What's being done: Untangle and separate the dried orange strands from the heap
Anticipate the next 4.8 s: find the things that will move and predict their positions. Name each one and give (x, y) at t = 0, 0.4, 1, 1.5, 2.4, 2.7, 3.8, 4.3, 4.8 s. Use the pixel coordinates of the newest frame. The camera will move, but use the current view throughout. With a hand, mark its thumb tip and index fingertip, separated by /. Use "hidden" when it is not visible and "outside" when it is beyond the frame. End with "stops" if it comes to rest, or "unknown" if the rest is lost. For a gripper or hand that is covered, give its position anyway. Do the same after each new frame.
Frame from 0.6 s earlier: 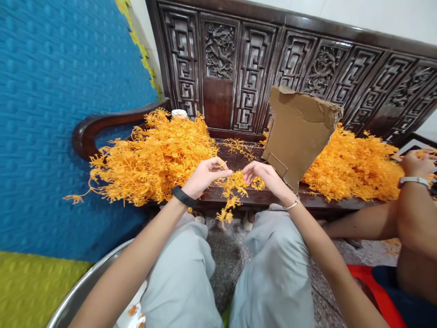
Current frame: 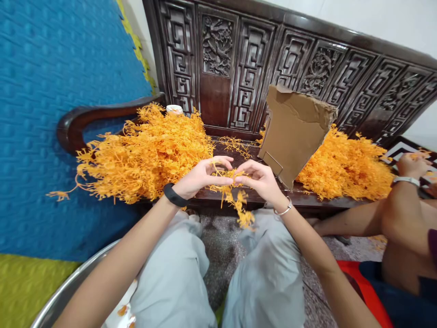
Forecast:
branching orange sprig: (231, 190) (228, 199) (232, 185) (230, 183) (223, 192) (227, 197) (217, 207) (223, 198) (229, 184)
left hand: (232, 182)/(230, 169) (237, 188)/(237, 179) (238, 171)/(234, 178) (238, 174)/(235, 177) (240, 179)/(237, 184) (237, 181)/(234, 186) (229, 199)/(222, 203) (233, 181)/(227, 185) (238, 174)/(236, 176)
right hand: (235, 180)/(237, 176) (235, 176)/(236, 174) (238, 171)/(241, 164) (236, 172)/(237, 158) (237, 176)/(240, 181) (240, 179)/(240, 184) (242, 195)/(240, 198) (253, 170)/(252, 175) (248, 169)/(250, 167)

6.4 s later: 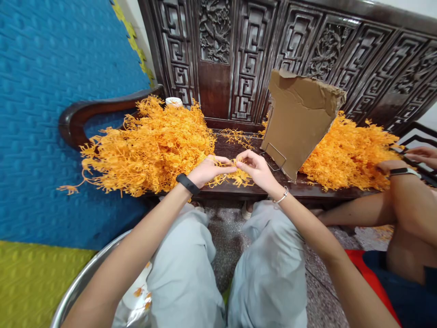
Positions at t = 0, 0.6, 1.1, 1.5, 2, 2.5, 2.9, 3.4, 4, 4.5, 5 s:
branching orange sprig: (227, 175) (224, 177) (224, 175) (224, 179) (224, 179) (222, 181) (217, 180) (217, 170) (221, 173) (219, 172) (215, 170)
left hand: (240, 171)/(235, 170) (239, 167)/(227, 174) (238, 168)/(232, 171) (238, 175)/(233, 176) (245, 169)/(240, 175) (245, 176)/(239, 182) (236, 175)/(228, 183) (236, 161)/(234, 168) (241, 161)/(237, 169) (238, 159)/(235, 165) (235, 157)/(232, 160)
right hand: (236, 163)/(240, 164) (233, 164)/(237, 164) (232, 166)/(236, 166) (234, 169)/(238, 169) (243, 163)/(244, 167) (246, 170)/(244, 172) (242, 172)/(241, 172) (246, 152)/(250, 152) (252, 157)/(252, 159) (253, 163)/(251, 157) unknown

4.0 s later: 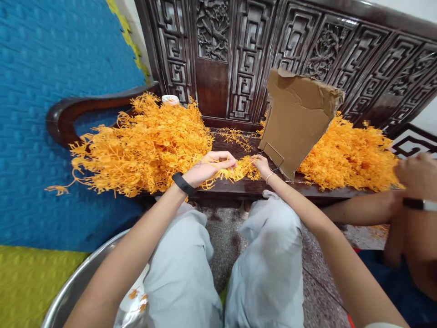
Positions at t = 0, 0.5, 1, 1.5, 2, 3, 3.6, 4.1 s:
branching orange sprig: (218, 173) (216, 172) (212, 170) (217, 168) (213, 172) (218, 165) (219, 163) (217, 170)
left hand: (239, 162)/(235, 169) (237, 159)/(234, 166) (233, 157)/(230, 160) (234, 157)/(228, 162) (229, 159)/(225, 165) (241, 165)/(237, 161) (240, 168)/(233, 161) (233, 170)/(234, 166)

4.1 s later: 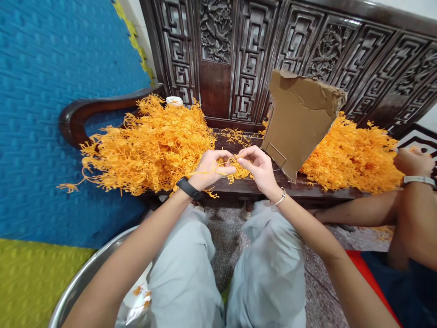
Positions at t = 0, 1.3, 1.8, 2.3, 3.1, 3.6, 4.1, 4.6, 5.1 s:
branching orange sprig: (220, 169) (217, 171) (221, 173) (223, 178) (219, 182) (215, 180) (216, 174) (212, 172) (206, 169)
left hand: (235, 169)/(236, 166) (238, 161)/(229, 170) (240, 168)/(231, 176) (242, 175)/(230, 182) (240, 179)/(226, 185) (241, 175)/(233, 185) (238, 165)/(234, 175) (234, 163)/(229, 172) (231, 148)/(229, 160)
right hand: (238, 160)/(242, 159) (235, 165)/(235, 163) (241, 166)/(243, 170) (246, 175)/(246, 179) (245, 179)/(245, 181) (251, 152)/(252, 153) (249, 169)/(250, 167) (254, 157)/(253, 155) (229, 176)/(231, 179)

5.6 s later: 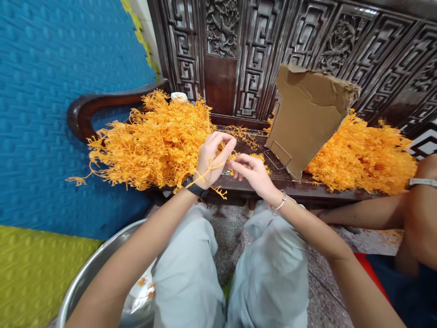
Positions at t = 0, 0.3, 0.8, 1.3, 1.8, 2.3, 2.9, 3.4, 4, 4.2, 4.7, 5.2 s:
branching orange sprig: (213, 168) (217, 161) (223, 159) (223, 156) (227, 154) (226, 156) (230, 163) (232, 158) (233, 164) (233, 164) (231, 173) (225, 180)
left hand: (234, 141)/(236, 145) (234, 149)/(239, 152) (240, 146)/(237, 154) (239, 151)/(229, 161) (237, 146)/(231, 161) (241, 151)/(238, 161) (247, 155)/(244, 162) (250, 154)/(245, 155) (251, 149)/(244, 154) (251, 150)/(243, 154) (250, 145)/(238, 160) (249, 162)/(234, 174)
right hand: (229, 164)/(231, 167) (241, 151)/(240, 155) (243, 154)/(246, 152) (240, 160)/(245, 157) (247, 156)/(254, 155) (245, 162)/(248, 152) (248, 163)/(249, 155) (248, 159)/(247, 154) (254, 155)/(255, 152) (253, 156)/(256, 154) (257, 163)/(258, 163) (259, 175)/(262, 171)

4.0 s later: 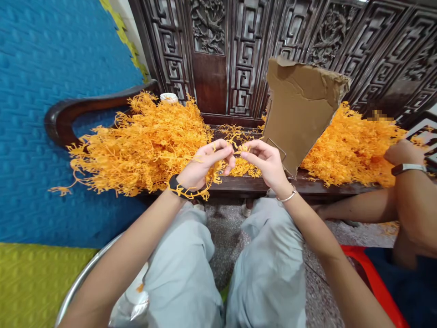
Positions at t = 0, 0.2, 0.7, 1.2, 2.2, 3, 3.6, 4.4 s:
branching orange sprig: (218, 166) (218, 166) (215, 176) (207, 185) (221, 211) (196, 180) (206, 166) (208, 158)
left hand: (236, 149)/(230, 155) (235, 151)/(229, 154) (232, 146)/(222, 162) (230, 165)/(217, 177) (245, 262)/(222, 250) (223, 160)/(225, 169) (221, 144)/(223, 149) (225, 165)/(219, 120)
right hand: (240, 155)/(243, 152) (240, 156)/(244, 154) (243, 164)/(245, 164) (244, 177)/(250, 172) (237, 173)/(238, 172) (252, 165)/(251, 163) (233, 142)/(233, 154) (247, 128)/(244, 130)

